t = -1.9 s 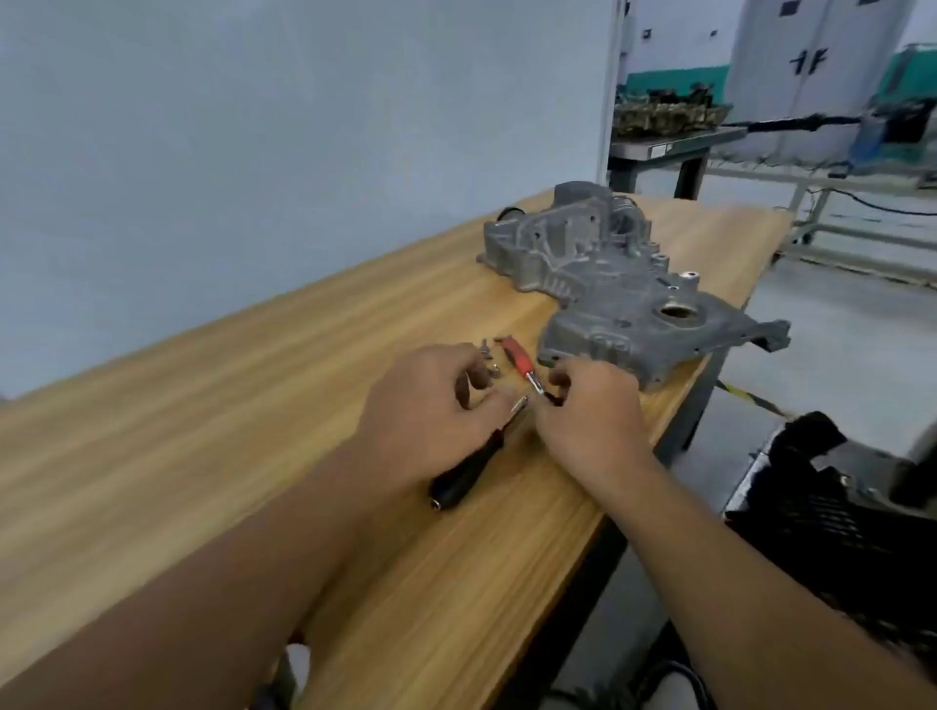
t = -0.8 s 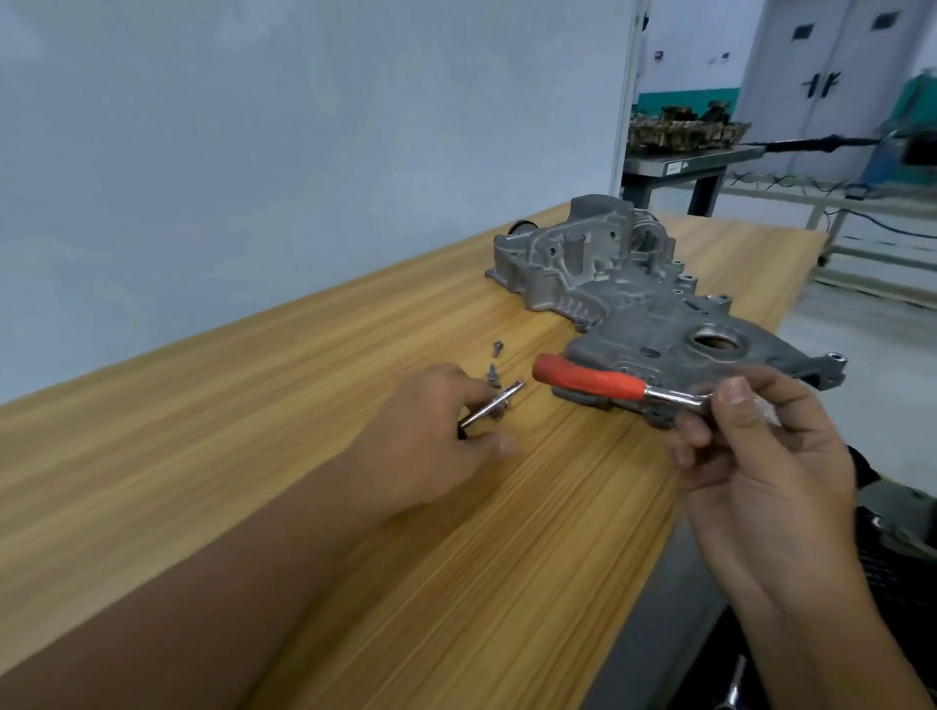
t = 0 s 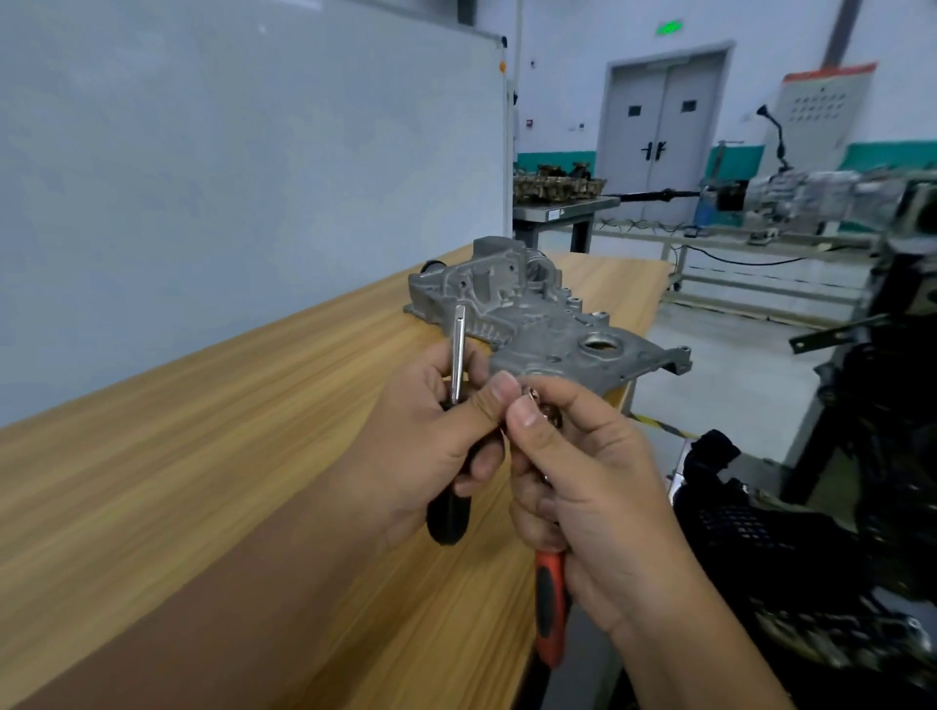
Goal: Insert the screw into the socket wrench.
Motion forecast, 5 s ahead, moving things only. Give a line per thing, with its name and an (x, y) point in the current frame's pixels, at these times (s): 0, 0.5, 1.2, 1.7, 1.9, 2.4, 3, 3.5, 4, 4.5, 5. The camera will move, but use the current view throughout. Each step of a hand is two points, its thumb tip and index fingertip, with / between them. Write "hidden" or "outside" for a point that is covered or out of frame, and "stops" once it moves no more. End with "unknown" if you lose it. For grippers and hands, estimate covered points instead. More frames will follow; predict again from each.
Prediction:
red-handled ratchet wrench: (549, 564) (642, 555) (732, 575) (738, 574) (740, 574) (737, 562) (661, 495) (560, 556) (503, 669) (498, 703) (548, 651)
black-handled socket driver: (454, 439) (483, 396) (463, 431) (540, 486) (558, 483) (487, 429) (552, 384) (389, 401) (425, 412) (439, 422) (443, 433)
small chrome socket bit: hidden (592, 393) (567, 424) (559, 478) (563, 469) (572, 444) (577, 370) (332, 260) hidden hidden hidden
left hand: (523, 376)/(487, 388) (537, 398)/(576, 363) (542, 441)/(565, 416) (530, 481)/(535, 477) (547, 481)/(558, 471) (558, 442)/(551, 458) (548, 403)/(565, 386) (343, 260)/(379, 298) (390, 354)/(368, 364) (400, 377)/(384, 381) (431, 385)/(408, 389)
right hand: (519, 400)/(497, 393) (565, 404)/(555, 406) (557, 436)/(568, 449) (548, 490)/(578, 501) (568, 474)/(606, 492) (580, 457)/(591, 452) (593, 352)/(607, 362) (510, 442)/(482, 428) (511, 508)/(489, 484) (513, 546)/(502, 485) (538, 556)/(522, 490)

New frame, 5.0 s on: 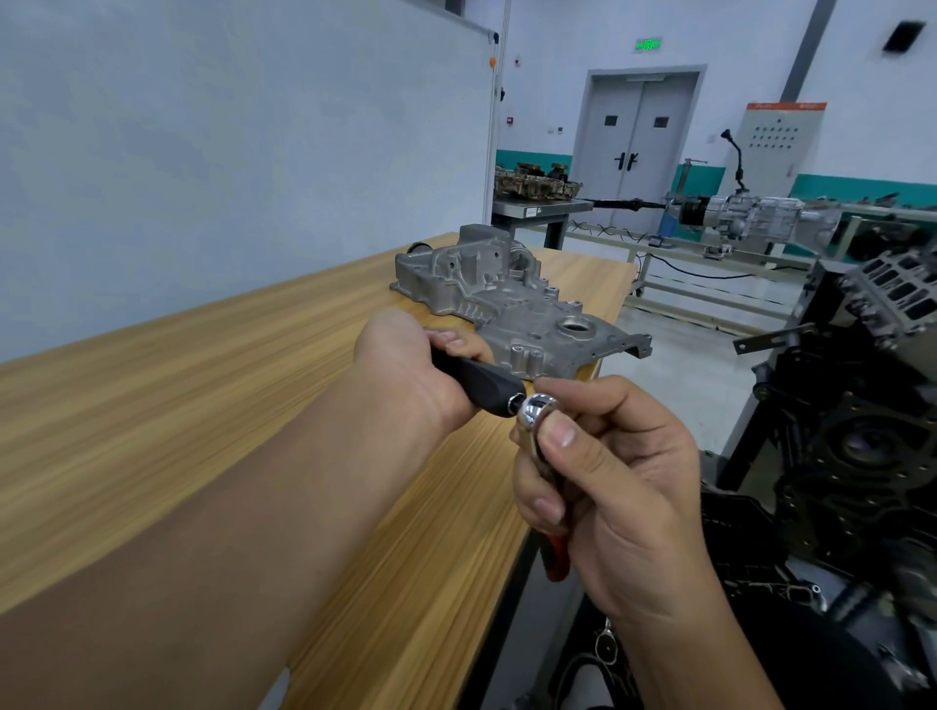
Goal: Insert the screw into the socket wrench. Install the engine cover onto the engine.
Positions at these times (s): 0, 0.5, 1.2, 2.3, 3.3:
red-handled ratchet wrench: (550, 505) (555, 507) (555, 507) (323, 452) hidden
black-handled socket driver: (458, 369) (464, 376) (462, 334) (273, 393) hidden
small chrome socket bit: hidden hidden (338, 257) (297, 337) hidden
gray metal engine cover: (511, 302) (511, 302) (511, 302) (508, 303) (604, 332)
left hand: (442, 335)/(427, 335) (449, 357)/(437, 341) (398, 249)/(400, 292) (280, 388)/(277, 387) (535, 236)/(522, 255)
right hand: (551, 431)/(530, 403) (547, 428)/(526, 381) (562, 405)/(576, 394) (537, 321)/(564, 311) (672, 391)/(665, 369)

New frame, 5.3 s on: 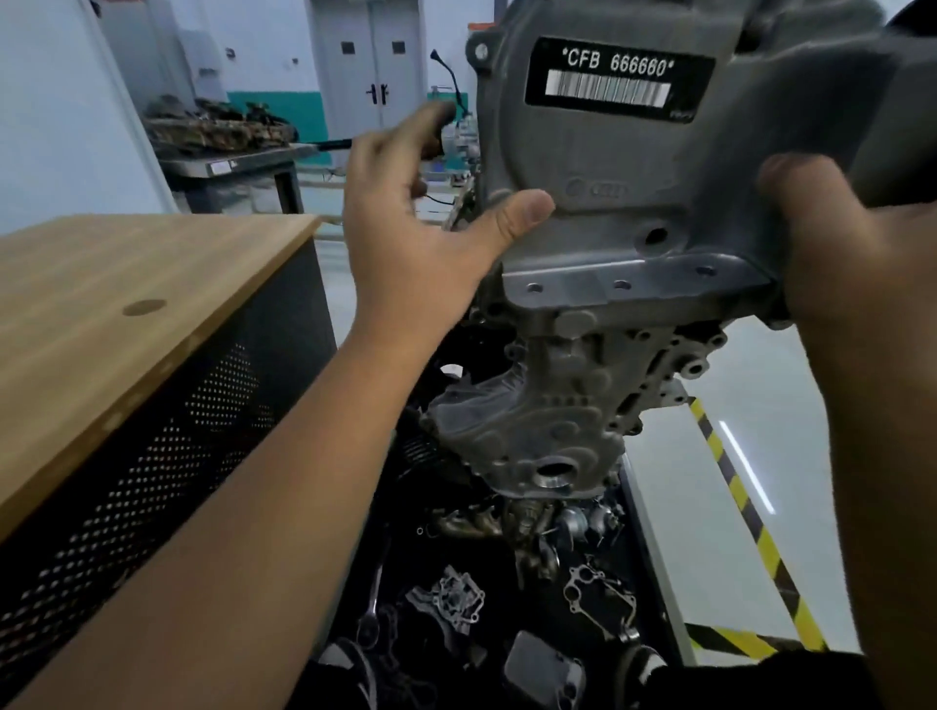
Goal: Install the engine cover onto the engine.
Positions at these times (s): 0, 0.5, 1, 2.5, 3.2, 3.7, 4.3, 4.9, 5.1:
gray metal engine cover: hidden hidden hidden (566, 355) (559, 363) (557, 361) (583, 338) (587, 344) (590, 345)

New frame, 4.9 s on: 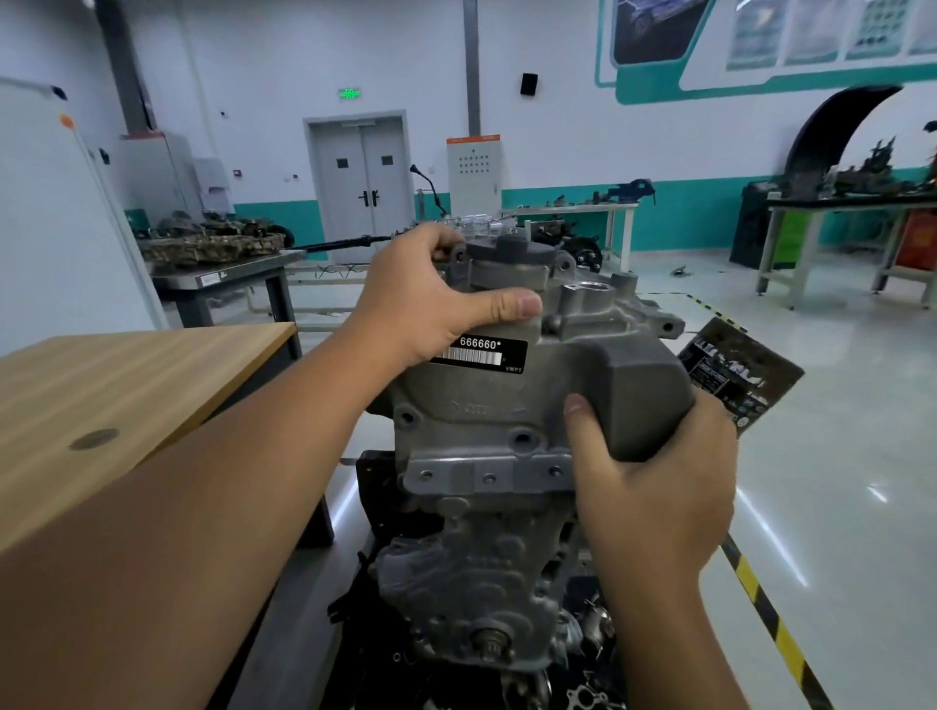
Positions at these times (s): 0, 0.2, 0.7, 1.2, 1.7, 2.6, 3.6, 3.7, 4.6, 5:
gray metal engine cover: (501, 476) (502, 478) (502, 481) (495, 478) (494, 481) (506, 478) hidden hidden (529, 478) (523, 473)
right hand: (576, 402)/(655, 391) (708, 182)/(761, 145) (565, 261)/(544, 264) (552, 251)/(545, 262) (628, 466)/(656, 472) (516, 466)/(502, 510) unknown

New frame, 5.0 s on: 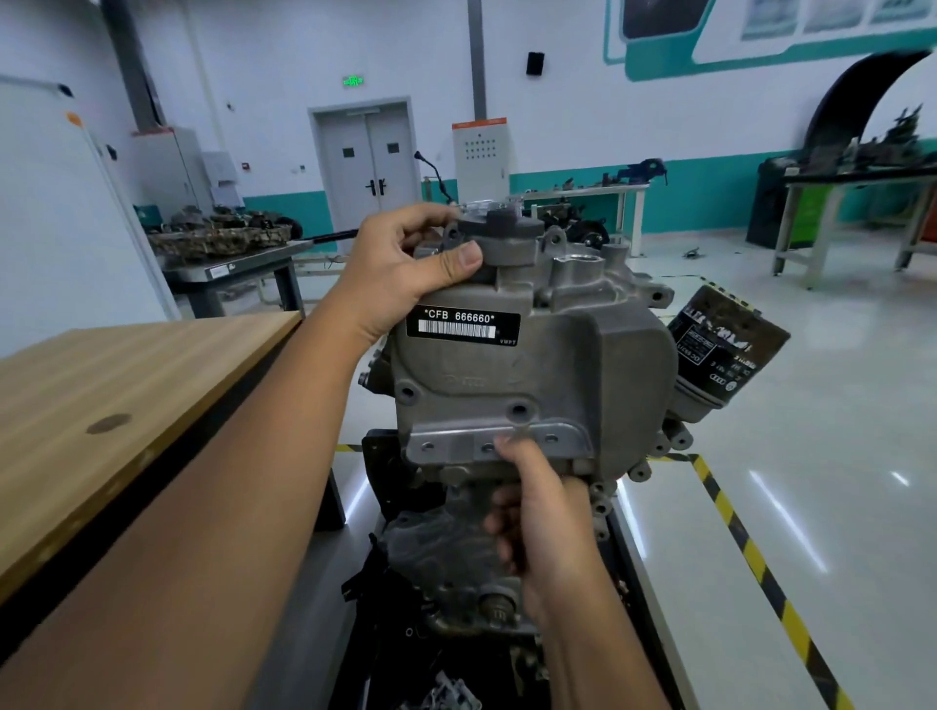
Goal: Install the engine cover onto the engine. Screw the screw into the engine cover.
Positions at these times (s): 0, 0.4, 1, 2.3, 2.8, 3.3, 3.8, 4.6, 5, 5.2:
left hand: (480, 250)/(468, 226) (468, 249)/(459, 222) (478, 242)/(467, 220) (488, 240)/(467, 224) (192, 294)/(205, 292) unknown
right hand: (493, 442)/(493, 489) (491, 441)/(490, 484) (489, 438)/(461, 495) (477, 434)/(476, 479) (472, 439)/(483, 476) unknown

